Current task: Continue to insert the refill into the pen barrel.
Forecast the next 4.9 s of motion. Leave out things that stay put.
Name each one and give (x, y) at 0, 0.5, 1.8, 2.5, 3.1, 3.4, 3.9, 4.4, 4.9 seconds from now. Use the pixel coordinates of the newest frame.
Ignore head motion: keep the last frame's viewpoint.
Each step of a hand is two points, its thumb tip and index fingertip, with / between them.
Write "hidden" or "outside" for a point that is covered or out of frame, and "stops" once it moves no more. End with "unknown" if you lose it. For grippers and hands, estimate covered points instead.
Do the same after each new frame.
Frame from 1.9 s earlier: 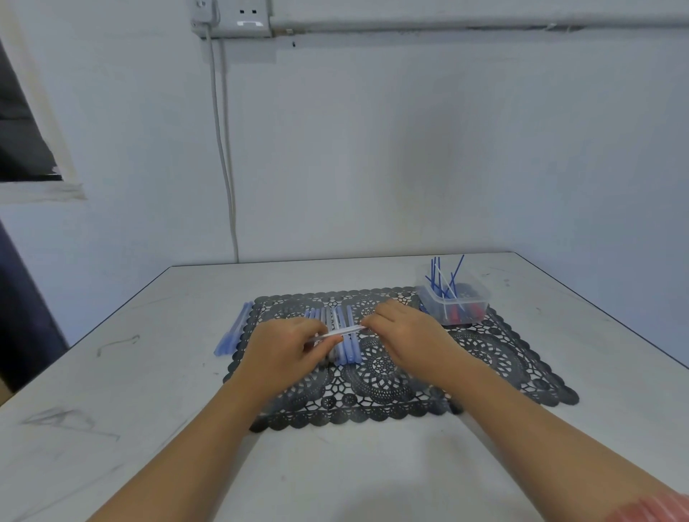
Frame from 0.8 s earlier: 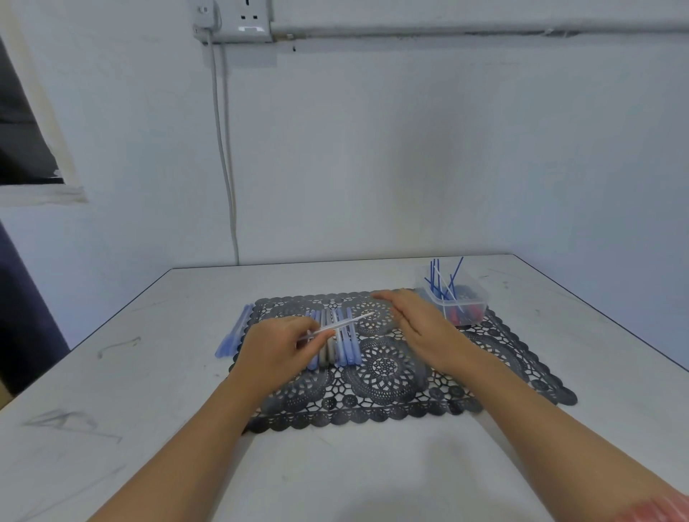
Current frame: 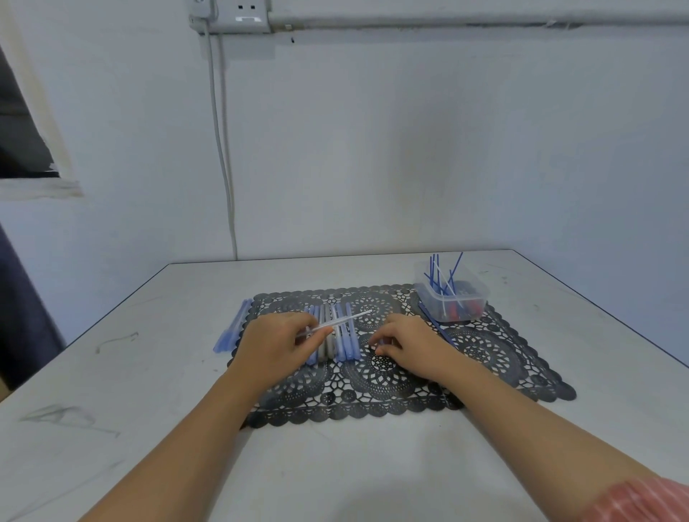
white pen refill: (361, 314) (367, 320) (400, 314) hidden hidden hidden (434, 327) stops
right hand: (372, 346)/(365, 338) (392, 308)/(371, 300) (425, 308)/(412, 302) (423, 322)/(411, 323) (426, 317)/(416, 320) (431, 315)/(420, 303) (450, 273)/(449, 276) (437, 276)/(446, 281) (438, 280)/(445, 283)

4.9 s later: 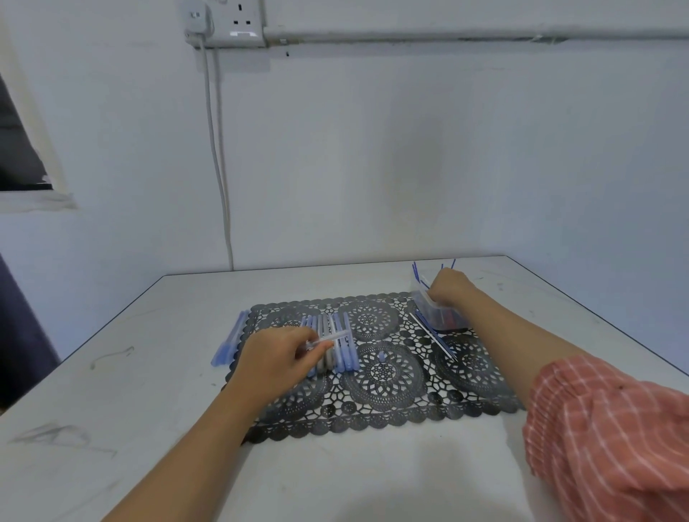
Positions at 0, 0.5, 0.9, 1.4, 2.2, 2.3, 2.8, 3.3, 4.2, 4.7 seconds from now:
translucent pen barrel: (326, 338) (330, 329) (329, 316) (335, 323) (341, 324) (341, 326) (347, 333) (350, 336) (347, 332) (344, 331)
blue pen refill: hidden (427, 262) (424, 246) (419, 287) (422, 289) (417, 292) (415, 296) (416, 290) (418, 293) (376, 313)
left hand: (331, 339)/(322, 344) (323, 334)/(330, 323) (313, 332)/(319, 309) (321, 339)/(321, 324) (329, 340)/(326, 324) (330, 342)/(327, 326) (333, 344)/(334, 332) stops
right hand: (434, 289)/(441, 291) (431, 287)/(437, 295) (413, 267)/(412, 263) (394, 304)/(397, 298) (404, 291)/(398, 295) (401, 292)/(394, 296) (393, 309)/(424, 281) (392, 313)/(456, 249) (400, 304)/(443, 264) (395, 302)/(397, 300)

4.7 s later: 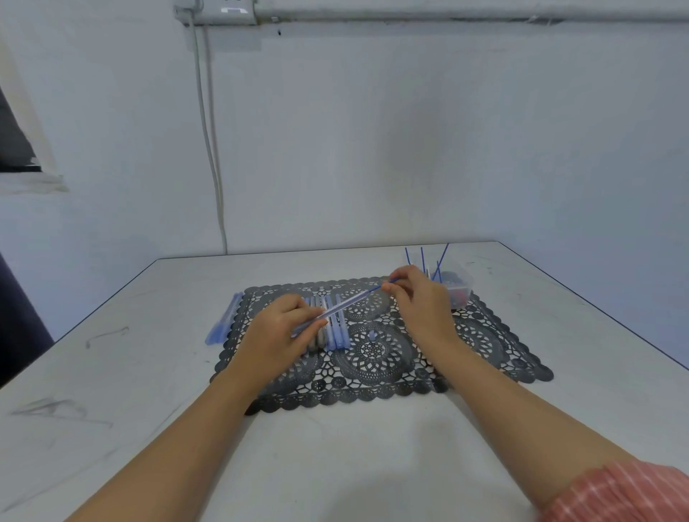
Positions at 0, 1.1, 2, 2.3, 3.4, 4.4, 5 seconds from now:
translucent pen barrel: (335, 309) (338, 311) (336, 311) (338, 311) (347, 317) (342, 309) (334, 305)
blue pen refill: (366, 293) (347, 308) (344, 309) (343, 310) (350, 316) (345, 308) (337, 305)
small blue pen tip: (372, 335) (372, 335) (376, 307) hidden hidden hidden hidden
left hand: (325, 319)/(324, 310) (326, 320)/(321, 315) (319, 316)/(315, 313) (321, 316)/(318, 313) (328, 319)/(325, 317) (321, 309)/(318, 306) (313, 307)/(311, 298)
right hand: (385, 282)/(387, 280) (382, 304)/(366, 284) (380, 307)/(371, 298) (373, 304)/(366, 294) (370, 287)/(381, 319) (370, 286)/(378, 317) (367, 288)/(380, 323)

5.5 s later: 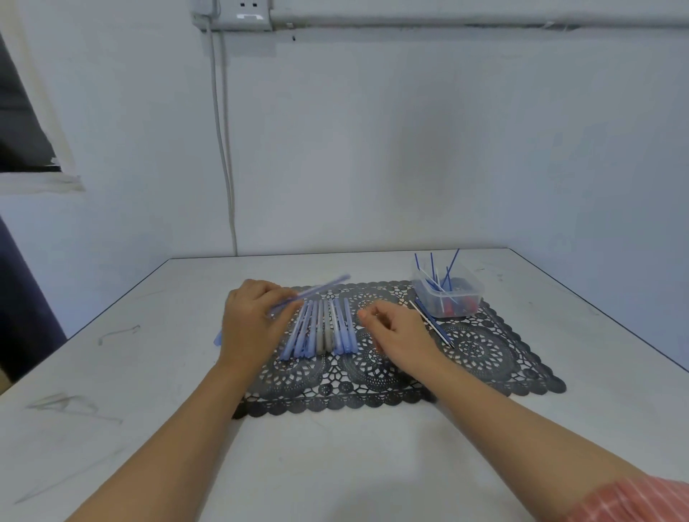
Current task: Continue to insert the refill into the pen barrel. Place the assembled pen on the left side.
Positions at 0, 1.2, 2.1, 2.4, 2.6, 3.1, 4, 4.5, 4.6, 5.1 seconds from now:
translucent pen barrel: (309, 292) (230, 319) hidden hidden hidden hidden hidden hidden hidden hidden
translucent blue pen barrel: (351, 326) (372, 325) (319, 301) (320, 285) (338, 297) (341, 315) (346, 320) (341, 312) stops
left hand: (301, 300)/(294, 295) (220, 326)/(224, 333) (331, 305)/(330, 305) (319, 295)/(329, 296) (329, 306)/(334, 306) (337, 315)/(330, 313) (337, 313)/(324, 327) (331, 311)/(320, 316) (334, 313)/(322, 320) (334, 318)/(323, 321)
right hand: (360, 309)/(361, 326) (380, 341)/(376, 319) (342, 341)/(337, 322) (346, 319)/(343, 295) (359, 308)/(360, 270) (367, 315)/(362, 301) (367, 323)/(369, 316) (365, 309)/(358, 304) (367, 312)/(363, 308) (359, 321)/(357, 309)

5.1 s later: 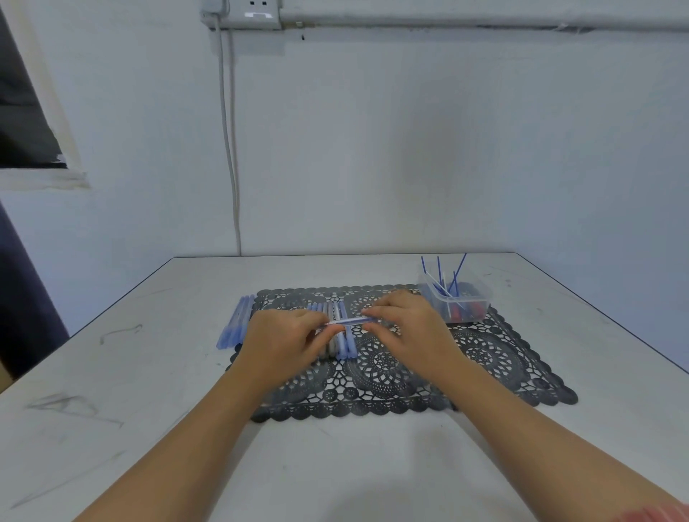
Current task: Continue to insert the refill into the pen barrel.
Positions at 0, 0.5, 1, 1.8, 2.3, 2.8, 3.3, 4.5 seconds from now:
translucent blue pen barrel: (344, 321) (339, 321) (336, 312) (339, 310) (338, 308) (329, 304) (328, 306) (333, 314)
small blue pen tip: hidden hidden hidden hidden hidden (387, 303) (382, 335) (387, 343)
blue pen refill: hidden hidden hidden hidden hidden (361, 298) (361, 301) (365, 313)
left hand: (341, 322)/(329, 325) (331, 321)/(323, 326) (327, 311)/(317, 310) (326, 306)/(322, 309) (326, 308)/(322, 311) (316, 306)/(313, 311) (317, 309)/(313, 311) (323, 314)/(314, 318)
right hand: (366, 325)/(364, 313) (373, 322)/(368, 312) (374, 316)/(366, 311) (377, 313)/(367, 300) (380, 312)/(367, 299) (385, 297)/(392, 295) (388, 330)/(376, 328) (381, 314)/(365, 300)

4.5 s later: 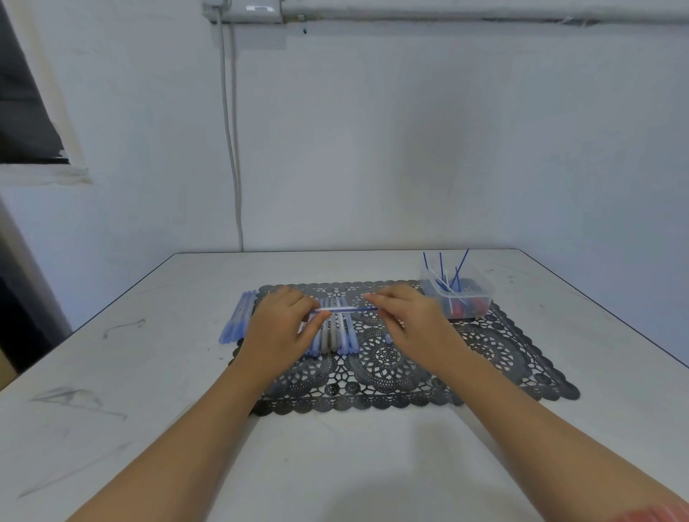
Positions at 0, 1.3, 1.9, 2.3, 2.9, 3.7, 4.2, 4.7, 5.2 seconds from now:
blue pen refill: (367, 308) (438, 324) (438, 346) (427, 334) (416, 319) (427, 310) (433, 316) (440, 321) (440, 321)
right hand: (382, 310)/(367, 295) (434, 304)/(426, 311) (439, 340)/(429, 335) (425, 314)/(422, 314) (436, 331)/(427, 328) (445, 322)/(437, 319) (421, 295)/(419, 300) (449, 262)/(440, 263) (441, 276)/(442, 276)

